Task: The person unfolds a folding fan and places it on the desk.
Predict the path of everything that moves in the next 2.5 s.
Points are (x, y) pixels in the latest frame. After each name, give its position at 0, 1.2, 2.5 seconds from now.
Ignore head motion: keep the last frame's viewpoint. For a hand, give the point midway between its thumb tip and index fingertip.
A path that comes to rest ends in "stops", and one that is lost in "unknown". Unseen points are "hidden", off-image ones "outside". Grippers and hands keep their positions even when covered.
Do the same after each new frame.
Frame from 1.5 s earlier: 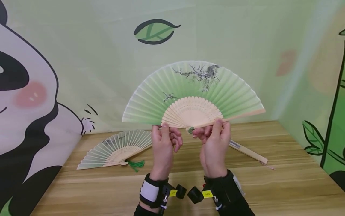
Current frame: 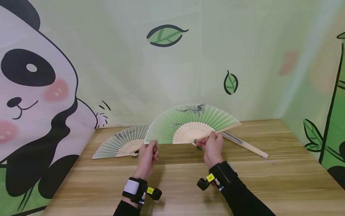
green folding fan with black branch print: (191, 123) (185, 150) (187, 151)
white folding fan with red blossoms: (244, 144) (244, 144) (238, 141)
left hand: (155, 141) (153, 172) (155, 161)
right hand: (206, 131) (203, 146) (230, 137)

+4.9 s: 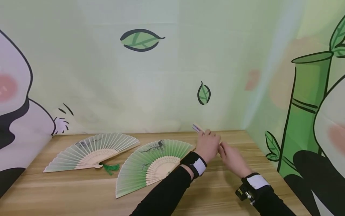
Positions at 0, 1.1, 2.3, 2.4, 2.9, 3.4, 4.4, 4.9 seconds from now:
white folding fan with red blossoms: (208, 137) (158, 120) (163, 126) (162, 125) (162, 124) (165, 122) (166, 117) (167, 115)
left hand: (211, 141) (155, 121) (160, 129) (159, 129) (158, 128) (160, 128) (156, 127) (154, 124)
right hand: (213, 146) (159, 135) (162, 132) (162, 132) (162, 131) (168, 129) (173, 129) (175, 128)

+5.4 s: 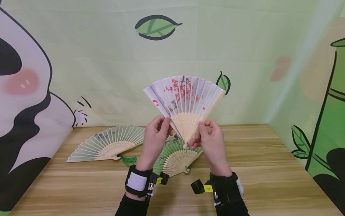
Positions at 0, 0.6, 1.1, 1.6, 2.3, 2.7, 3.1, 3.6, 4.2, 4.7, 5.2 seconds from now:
white folding fan with red blossoms: (185, 107) (187, 104) (189, 100) (190, 98) (191, 96) (192, 92) (194, 90) (193, 90) (197, 91) (205, 92) (220, 95)
left hand: (169, 120) (170, 120) (169, 117) (169, 116) (169, 115) (170, 117) (173, 117) (174, 117) (177, 117) (180, 119) (167, 119)
right hand: (195, 123) (198, 122) (203, 120) (204, 119) (205, 118) (208, 118) (212, 118) (212, 118) (216, 119) (221, 119) (234, 119)

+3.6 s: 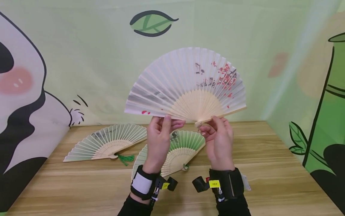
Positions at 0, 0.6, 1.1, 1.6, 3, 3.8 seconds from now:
white folding fan with red blossoms: (190, 87) (193, 88) (202, 89) (217, 92) (244, 145) (242, 151)
left hand: (170, 115) (174, 115) (177, 117) (164, 117) (224, 173) (222, 177)
right hand: (209, 116) (213, 116) (219, 117) (231, 116) (258, 147) (256, 152)

